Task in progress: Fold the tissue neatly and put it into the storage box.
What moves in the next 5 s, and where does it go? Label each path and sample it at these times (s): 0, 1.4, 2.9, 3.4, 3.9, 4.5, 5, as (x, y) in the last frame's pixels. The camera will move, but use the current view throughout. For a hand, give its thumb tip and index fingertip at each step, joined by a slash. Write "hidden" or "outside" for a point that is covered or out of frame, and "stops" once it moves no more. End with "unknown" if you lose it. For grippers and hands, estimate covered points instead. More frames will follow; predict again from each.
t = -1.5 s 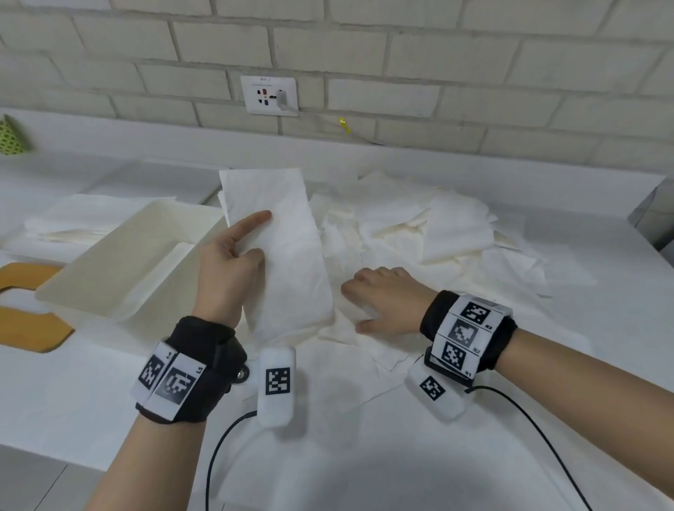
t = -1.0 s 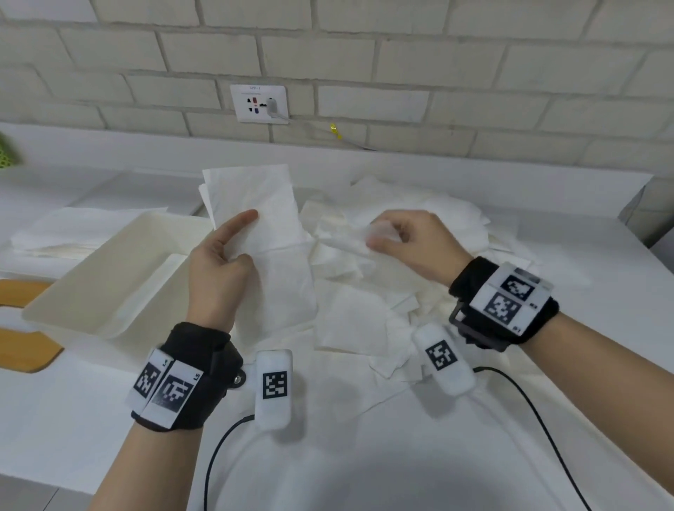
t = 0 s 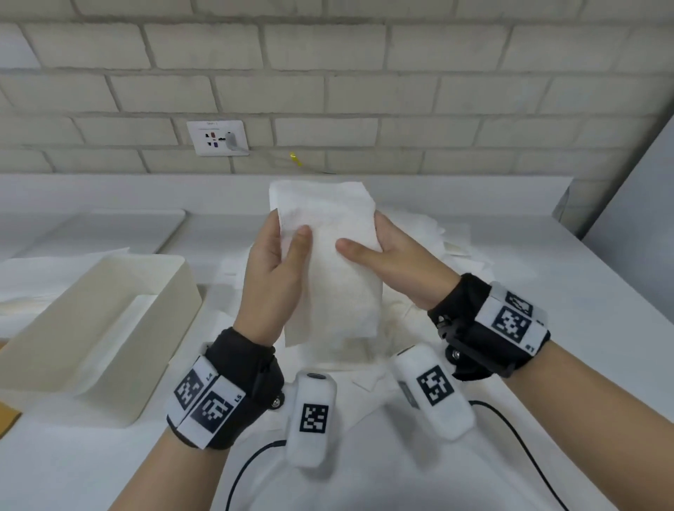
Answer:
stack of white tissues: (329, 263) (600, 306) (631, 306) (605, 338) (590, 346) (588, 301) (397, 308)
left hand: (309, 223)/(311, 201) (562, 314)/(572, 290) (588, 288)/(594, 258) (567, 336)/(565, 305) (568, 336)/(561, 314) (599, 328)/(587, 302) (370, 356)/(389, 317)
right hand: (336, 235)/(338, 213) (621, 317)/(630, 309) (671, 311)/(659, 299) outside/(654, 320) (652, 360)/(629, 337) (606, 284)/(596, 269) (443, 242)/(428, 235)

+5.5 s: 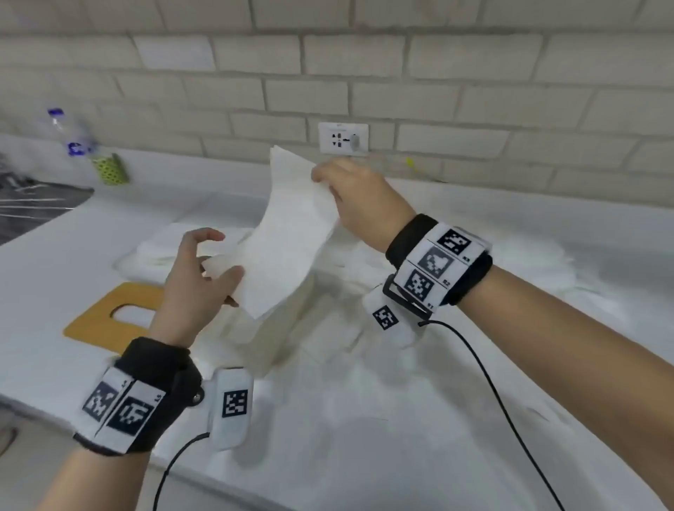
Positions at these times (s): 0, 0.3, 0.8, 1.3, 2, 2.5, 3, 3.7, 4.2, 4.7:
stack of white tissues: (284, 237) (263, 274) (263, 291) (263, 306) (254, 301) stops
stack of white tissues: hidden hidden hidden hidden (333, 373) (359, 367) (386, 337) (354, 284) (334, 288) (347, 291)
white tissue sheet: hidden hidden hidden hidden hidden hidden hidden hidden (404, 379) (422, 325)
left hand: (238, 263)/(225, 236) (214, 291)/(231, 291) unknown
right hand: (344, 191)/(314, 182) (309, 227)/(289, 230) unknown

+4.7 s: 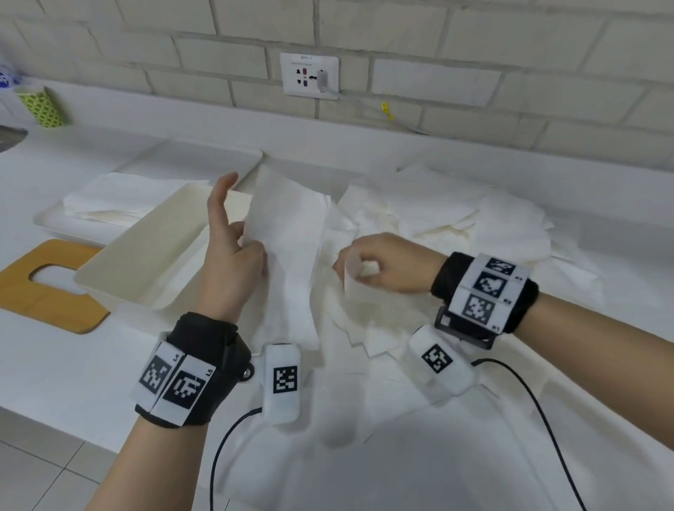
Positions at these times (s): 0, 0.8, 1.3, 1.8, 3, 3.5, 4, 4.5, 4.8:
stack of white tissues: (284, 255) (300, 231) (335, 256) (296, 253) (332, 187) (368, 299) (376, 307) (327, 248) (391, 306)
white tissue sheet: (371, 295) (380, 170) (340, 256) hidden hidden hidden hidden hidden hidden
white tissue sheet: hidden hidden hidden (370, 329) (398, 243) (381, 229) (382, 230) (401, 231) (407, 256)
left hand: (251, 250)/(241, 175) (291, 205)/(311, 189) (312, 210)/(331, 224) (272, 217)/(281, 237) (339, 203)/(369, 225) (348, 225)/(366, 239) (338, 213)/(372, 219) (318, 198)/(342, 193) (400, 237)/(410, 224)
right hand: (348, 283)/(342, 287) (401, 147)/(391, 135) (351, 230)/(354, 220) (380, 353)/(361, 300) (416, 202)/(428, 207) (436, 183)/(413, 198) (415, 199)/(440, 177) (431, 218)/(409, 173) (408, 199)/(403, 195)

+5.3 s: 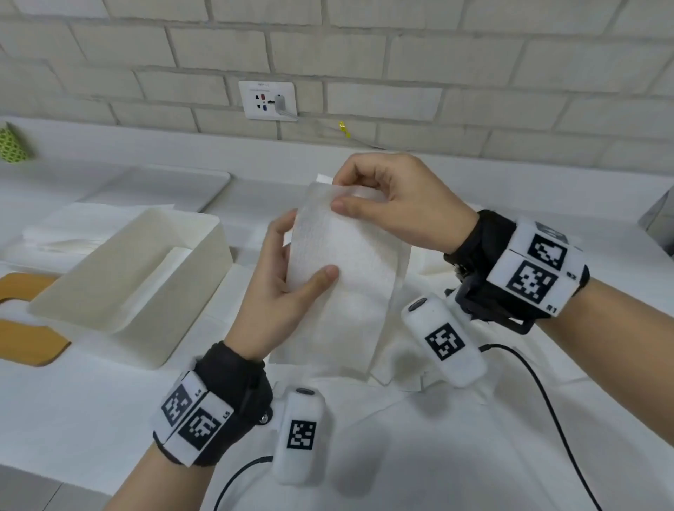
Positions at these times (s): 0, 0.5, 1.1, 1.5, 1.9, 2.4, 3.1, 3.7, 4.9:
stack of white tissues: (339, 279) (286, 293) (279, 294) (279, 298) (291, 272) (321, 330) (327, 287) (339, 286) (330, 287)
white tissue sheet: hidden (367, 355) (373, 348) (389, 311) (384, 270) (343, 256) (327, 287) (339, 286) (357, 245)
left hand: (341, 264)/(321, 219) (266, 273)/(275, 268) (258, 279)/(256, 250) (251, 289)/(263, 231) (280, 231)/(299, 225) (322, 241)/(321, 273) (310, 228)/(335, 245) (339, 295)/(330, 313) (340, 261)/(327, 278)
right hand: (330, 202)/(333, 198) (362, 372)/(365, 331) (366, 316)/(362, 322) (379, 248)/(387, 256) (379, 186)/(383, 184) (331, 214)/(347, 197) (357, 226)/(374, 230) (369, 226)/(365, 193) (352, 211)/(353, 213)

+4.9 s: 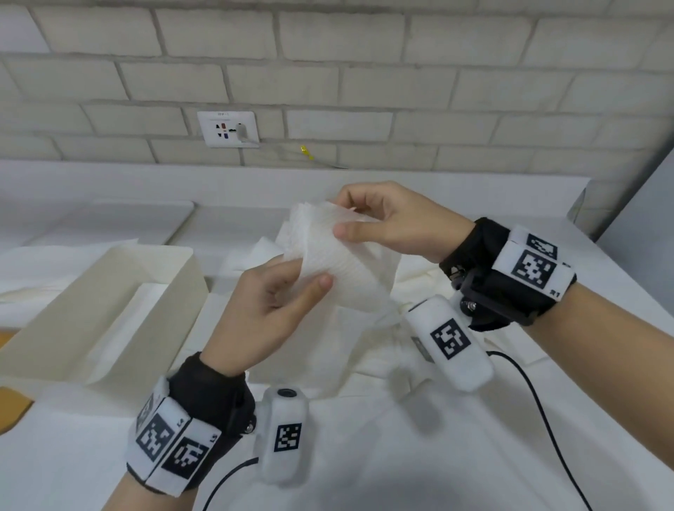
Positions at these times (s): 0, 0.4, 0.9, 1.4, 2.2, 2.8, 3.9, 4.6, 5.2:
stack of white tissues: (321, 306) (335, 314) (388, 321) (451, 352) (445, 342) (466, 332) (492, 295) (659, 300) (673, 328)
white tissue sheet: (342, 263) (361, 294) (388, 321) (451, 352) (445, 342) (466, 332) hidden hidden hidden
left hand: (331, 280)/(315, 297) (337, 300)/(341, 314) (385, 302)/(402, 277) (433, 319)/(489, 270) (440, 317)/(478, 279) (473, 298)/(478, 291) (492, 245)/(497, 239) (625, 312)/(618, 283) (646, 321)/(645, 296)
right hand: (333, 232)/(335, 234) (329, 253)/(340, 254) (385, 228)/(395, 225) (481, 273)/(488, 263) (465, 266)/(474, 260) (454, 255)/(459, 247) (529, 259)/(530, 247) outside outside

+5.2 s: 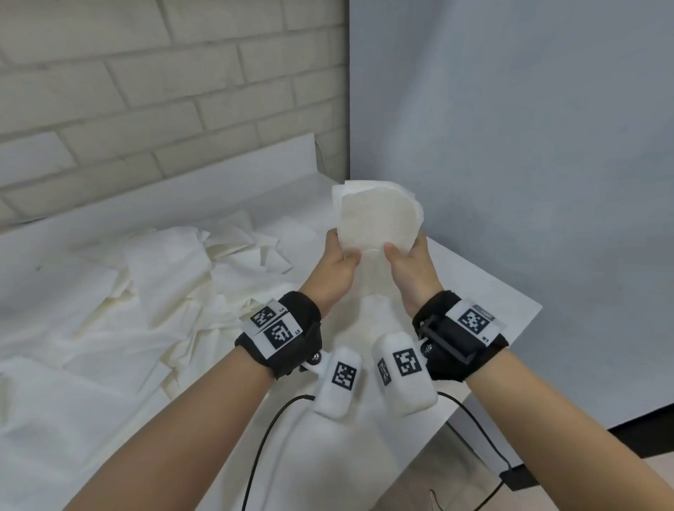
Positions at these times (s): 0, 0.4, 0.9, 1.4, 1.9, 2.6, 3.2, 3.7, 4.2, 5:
stack of white tissues: (374, 242) (381, 242) (378, 224) (382, 238) (377, 234) (377, 269) (378, 259) (307, 260) outside outside
left hand: (356, 248)/(351, 226) (362, 251)/(351, 230) (364, 238)/(355, 215) (371, 240)/(358, 228) (340, 241)/(344, 214) (360, 266)/(352, 249) (354, 253)/(336, 238) (302, 294)/(287, 238) outside outside
right hand: (384, 243)/(392, 227) (388, 248)/(397, 231) (392, 235)/(395, 225) (385, 244)/(398, 225) (411, 228)/(408, 218) (423, 251)/(406, 241) (417, 249)/(399, 235) (321, 233)/(314, 214) (1, 282)/outside outside

